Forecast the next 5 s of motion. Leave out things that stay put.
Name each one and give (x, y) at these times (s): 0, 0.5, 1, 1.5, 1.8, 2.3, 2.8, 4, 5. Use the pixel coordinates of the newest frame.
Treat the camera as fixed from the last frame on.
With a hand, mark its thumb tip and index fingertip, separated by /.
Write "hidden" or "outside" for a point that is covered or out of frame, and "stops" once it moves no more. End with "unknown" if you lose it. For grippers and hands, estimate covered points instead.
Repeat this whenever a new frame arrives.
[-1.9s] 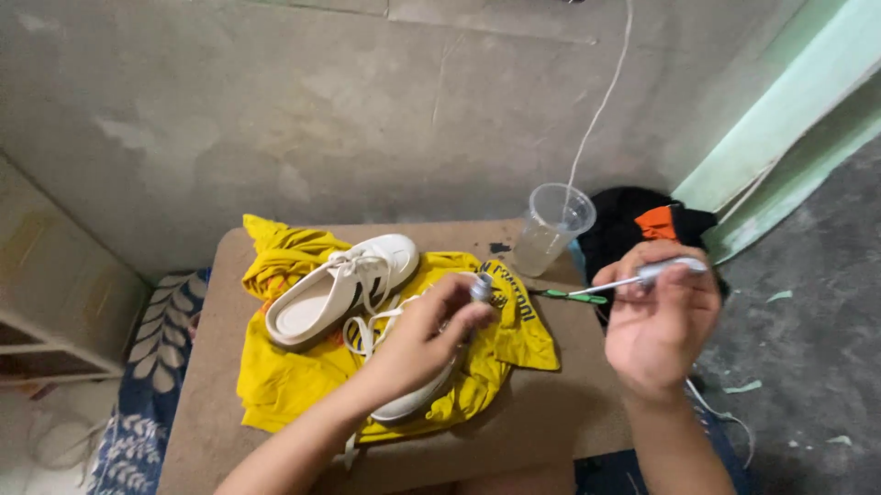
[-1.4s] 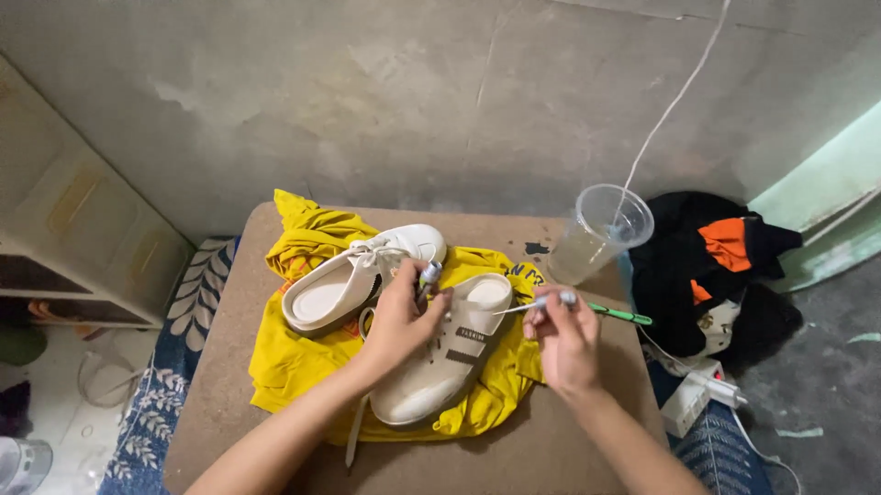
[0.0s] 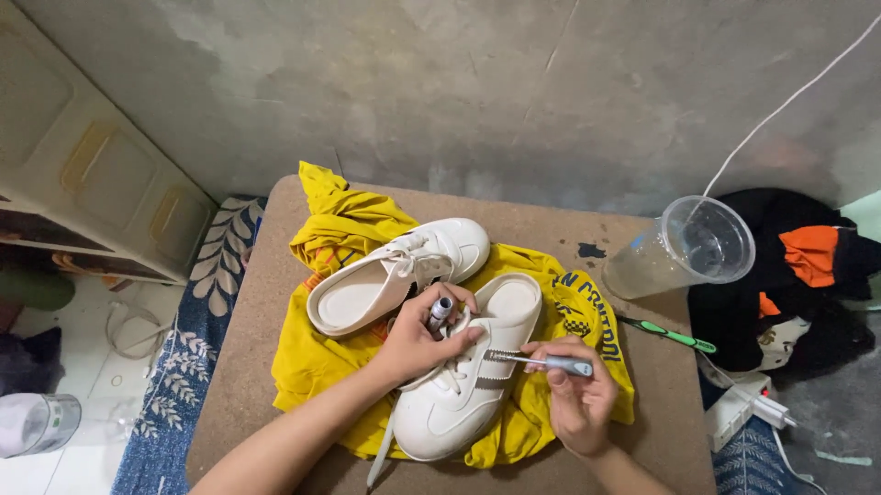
silver applicator wand: (551, 363) (547, 359) (547, 357) (550, 352) (548, 353) (547, 354) (559, 351) (582, 341) (544, 361)
white slip-on sneaker: (468, 368) (469, 367) (470, 366) (470, 366) (469, 366) (470, 366) (472, 367) (456, 396) (465, 376)
left hand: (479, 330)/(463, 317) (484, 335)/(456, 322) (484, 335)/(454, 324) (486, 336)/(454, 325) (486, 337)/(457, 326) (486, 337)/(457, 326) (486, 339)/(460, 327) (483, 345)/(476, 329) (486, 343)/(470, 330)
right hand: (553, 372)/(544, 357) (545, 365)/(540, 352) (547, 364)/(541, 352) (551, 357)/(547, 347) (547, 359)/(543, 349) (546, 361)/(543, 349) (556, 357)/(553, 349) (575, 341)/(571, 334) (543, 364)/(537, 360)

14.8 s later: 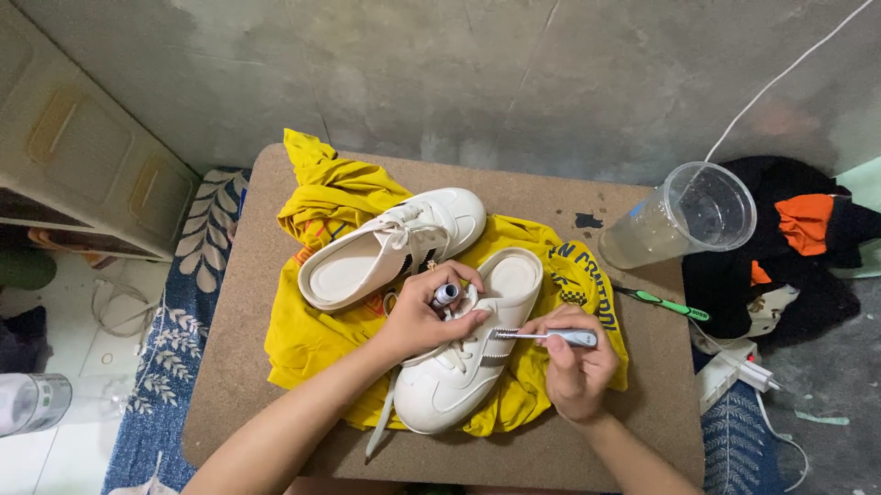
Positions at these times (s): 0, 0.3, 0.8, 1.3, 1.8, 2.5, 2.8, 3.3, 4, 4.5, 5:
silver applicator wand: (552, 336) (552, 337) (553, 335) (548, 335) (547, 336) (519, 298) (484, 283) (485, 286) (497, 277) (538, 269) (564, 323)
white slip-on sneaker: (468, 344) (468, 343) (469, 344) (468, 343) (468, 344) (460, 366) (450, 370) (460, 376) (463, 366) (462, 366) (471, 352)
left hand: (487, 314)/(455, 307) (487, 315)/(455, 307) (487, 315)/(456, 308) (488, 315)/(454, 307) (487, 315)/(461, 307) (487, 324)/(449, 322) (483, 327)/(447, 323) (480, 316)/(474, 307) (486, 321)/(450, 318) (488, 326)/(448, 325) (486, 316)/(447, 305)
right hand: (547, 337)/(546, 332) (547, 339)/(546, 333) (549, 337)/(549, 333) (543, 336)/(542, 332) (542, 337)/(542, 332) (500, 299)/(506, 293) (460, 285)/(467, 286) (461, 291)/(475, 291) (470, 280)/(483, 284) (514, 270)/(515, 270) (563, 326)/(554, 320)

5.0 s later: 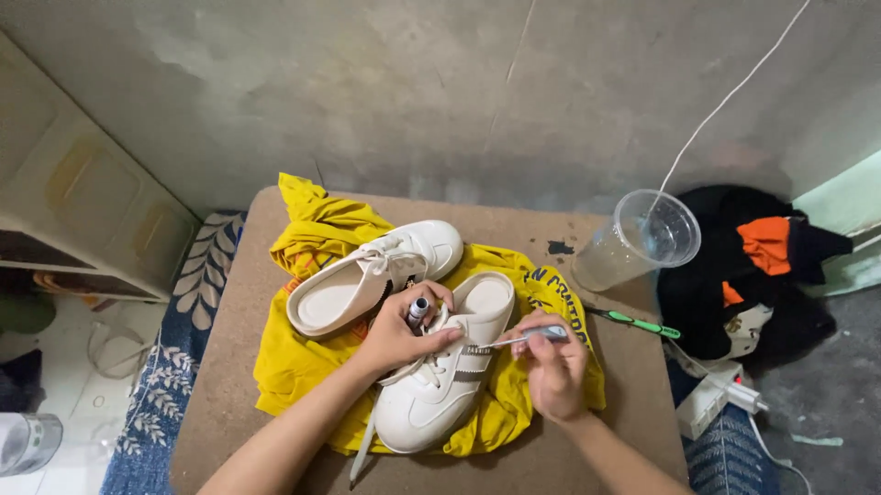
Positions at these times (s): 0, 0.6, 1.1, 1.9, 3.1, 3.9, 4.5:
silver applicator wand: (531, 336) (515, 334) (515, 335) (520, 333) (513, 337) stops
right hand: (529, 338)/(522, 334) (513, 337)/(505, 335) (512, 337)/(505, 336) (518, 337)/(511, 334) (510, 339)/(503, 333) (507, 340)/(501, 334) (506, 343)/(500, 341)

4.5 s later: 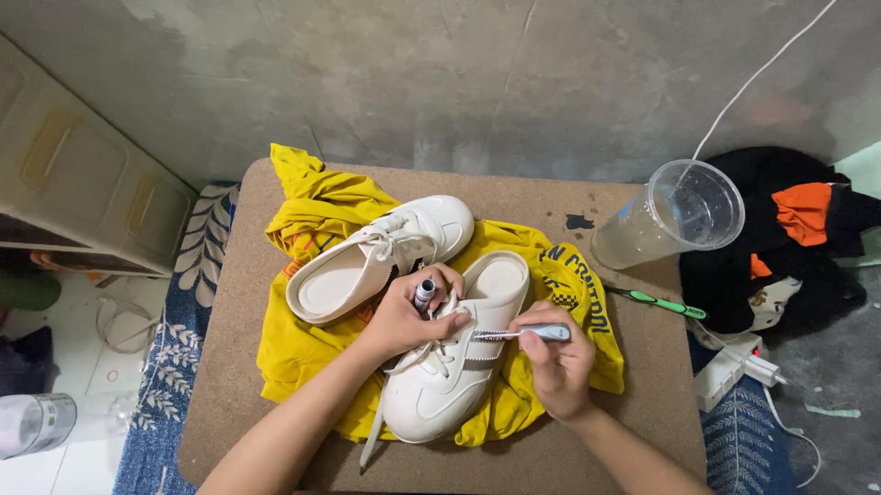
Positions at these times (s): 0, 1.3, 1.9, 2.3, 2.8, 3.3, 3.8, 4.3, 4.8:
silver applicator wand: (529, 331) (551, 327) (594, 334) (580, 360) (537, 341) stops
white slip-on sneaker: (456, 349) (460, 359) (459, 369) (465, 366) (463, 360) stops
right hand: (523, 337)/(516, 334) (547, 328)/(540, 323) (586, 339)/(585, 320) (567, 363)/(561, 349) (528, 344)/(527, 332) (523, 342)/(522, 331) (527, 345)/(527, 336) (519, 344)/(519, 332) (526, 342)/(524, 328)

